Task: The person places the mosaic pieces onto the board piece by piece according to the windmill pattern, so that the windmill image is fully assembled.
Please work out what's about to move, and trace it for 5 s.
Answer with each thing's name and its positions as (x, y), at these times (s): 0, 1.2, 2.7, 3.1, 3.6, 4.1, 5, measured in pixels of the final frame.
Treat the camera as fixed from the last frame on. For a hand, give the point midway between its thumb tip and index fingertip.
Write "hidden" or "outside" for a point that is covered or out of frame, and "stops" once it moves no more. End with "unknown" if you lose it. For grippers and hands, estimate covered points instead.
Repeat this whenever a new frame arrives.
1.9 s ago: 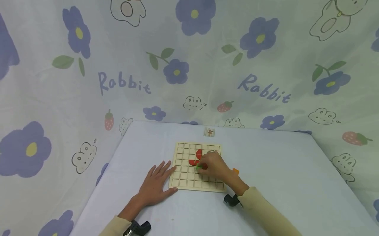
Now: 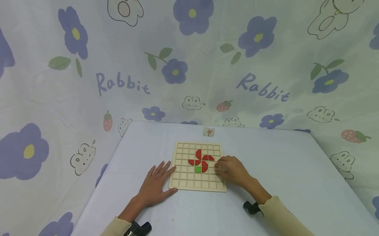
orange square tile: hidden (239, 176) (197, 178) stops
right hand: (212, 172) (235, 179) (193, 181) (192, 181) (192, 182) (203, 178) (223, 174)

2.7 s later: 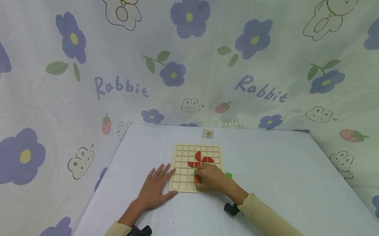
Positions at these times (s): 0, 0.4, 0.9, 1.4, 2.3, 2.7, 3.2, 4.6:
green square tile: (229, 175) (229, 175) (229, 175) hidden hidden (228, 176) (229, 177) (199, 184)
right hand: (192, 183) (191, 183) (191, 184) (203, 180) (222, 176) (223, 181) (223, 181) (191, 191)

